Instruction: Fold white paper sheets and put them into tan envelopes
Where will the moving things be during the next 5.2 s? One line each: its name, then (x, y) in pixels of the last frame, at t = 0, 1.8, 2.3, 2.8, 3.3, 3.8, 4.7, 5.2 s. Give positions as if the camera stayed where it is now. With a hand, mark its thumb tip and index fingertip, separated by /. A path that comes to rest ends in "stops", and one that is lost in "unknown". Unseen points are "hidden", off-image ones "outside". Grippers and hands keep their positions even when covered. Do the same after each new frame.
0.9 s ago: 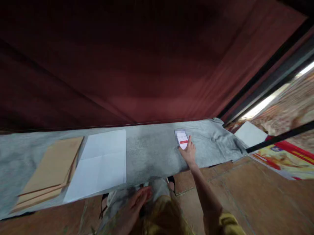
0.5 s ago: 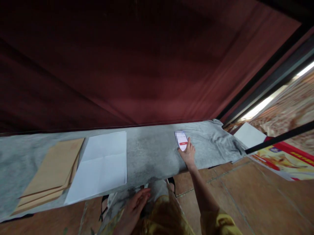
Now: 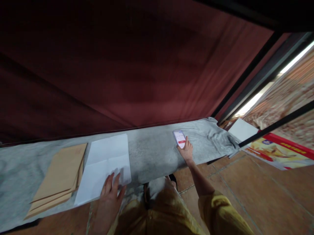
white paper sheet: (106, 166) hidden hidden (107, 163) (106, 164) (128, 169) (152, 155) (149, 154)
right hand: (179, 145)/(187, 137) (178, 145)/(187, 137) (179, 145)/(188, 137) (152, 165)/(152, 153) (128, 173)/(124, 162) (146, 158)/(143, 163) (160, 150)/(161, 148) (156, 149)/(156, 148)

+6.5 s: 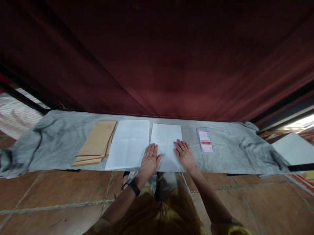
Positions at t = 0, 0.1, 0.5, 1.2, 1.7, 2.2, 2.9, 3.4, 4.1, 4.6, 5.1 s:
white paper sheet: (167, 146) (167, 146) (166, 147) (165, 146) (165, 146) (167, 145) (167, 146) (168, 152) (167, 155) (167, 147) (168, 143)
left hand: (160, 155)/(158, 145) (157, 152)/(157, 143) (140, 142)/(141, 134) (149, 144)/(150, 143) (150, 143)/(152, 142) (164, 156)/(163, 147) (157, 171)/(164, 161) (157, 177)/(167, 173) (143, 163)/(151, 154) (150, 154)/(150, 155) (151, 152)/(150, 155)
right hand: (176, 151)/(174, 143) (176, 150)/(174, 143) (176, 151)/(174, 143) (176, 151)/(174, 143) (176, 151)/(175, 143) (175, 155)/(173, 147) (184, 173)/(181, 161) (191, 166)/(184, 155) (189, 161)/(183, 157) (185, 154)/(183, 156) (184, 154)/(183, 155)

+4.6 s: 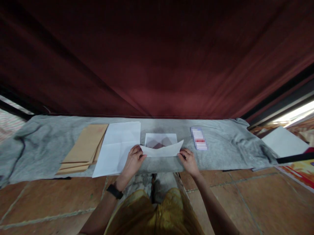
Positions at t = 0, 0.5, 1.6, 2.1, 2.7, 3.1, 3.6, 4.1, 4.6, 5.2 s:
white paper sheet: (161, 148) (162, 144) (164, 156) (162, 155) (162, 154) (163, 149) (162, 142) stops
left hand: (144, 156)/(144, 157) (145, 154)/(143, 158) (147, 162)/(156, 156) (144, 160)/(155, 155) (144, 161)/(154, 155) (146, 158)/(151, 154) (149, 150)/(147, 154) (147, 150)/(147, 145) (166, 162)/(166, 152) (160, 166)/(154, 153)
right hand: (179, 154)/(178, 155) (179, 154)/(178, 155) (181, 160)/(174, 154) (188, 155)/(178, 151) (169, 160)/(165, 153) (186, 160)/(181, 151) (179, 151)/(178, 153) (179, 151)/(180, 148) (170, 154)/(168, 146) (171, 163)/(170, 152)

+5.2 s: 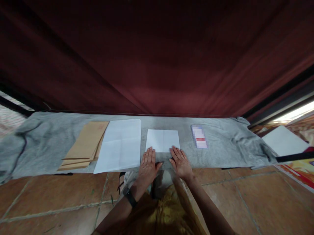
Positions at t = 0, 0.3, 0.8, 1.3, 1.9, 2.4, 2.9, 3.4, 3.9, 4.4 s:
white paper sheet: (163, 140) (162, 141) (163, 141) (163, 140) (160, 145) (157, 152) (153, 155) (159, 156) stops
left hand: (160, 163)/(154, 151) (158, 163)/(151, 152) (154, 161)/(151, 152) (150, 147)/(147, 143) (151, 155)/(149, 154) (155, 172)/(153, 168) unknown
right hand: (171, 160)/(170, 149) (177, 162)/(177, 151) (159, 161)/(159, 151) (163, 161)/(162, 152) (174, 160)/(174, 150) (166, 167)/(161, 159) (168, 162)/(163, 155) (174, 164)/(167, 157) (173, 165)/(167, 158) (173, 171)/(167, 158)

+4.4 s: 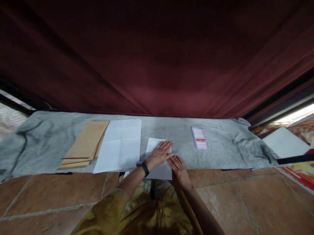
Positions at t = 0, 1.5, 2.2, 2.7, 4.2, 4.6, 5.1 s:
white paper sheet: (159, 157) (159, 152) (159, 153) (159, 152) (160, 145) stops
left hand: (172, 155)/(173, 145) (143, 160)/(155, 152) (146, 168)/(157, 157) (143, 167)/(158, 157) (148, 153)/(150, 144) (149, 150)/(144, 139) (150, 149)/(146, 138)
right hand: (173, 172)/(166, 159) (175, 165)/(167, 156) (176, 169)/(168, 159) (173, 173)/(167, 165) (173, 154)/(170, 152) (172, 151)/(171, 151) (172, 150)/(172, 150)

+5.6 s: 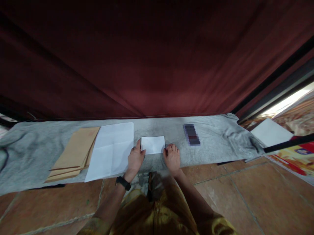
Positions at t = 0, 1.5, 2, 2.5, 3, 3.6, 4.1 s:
left hand: (144, 151)/(139, 141) (162, 161)/(161, 151) (162, 162)/(160, 151) (155, 162)/(148, 152) (164, 162)/(163, 152) (160, 164)/(154, 153) (156, 163)/(150, 152)
right hand: (165, 150)/(165, 149) (163, 149)/(162, 143) (163, 147)/(161, 140) (163, 147)/(161, 140) (162, 145)/(161, 139) (164, 151)/(162, 144) (164, 151)/(162, 144)

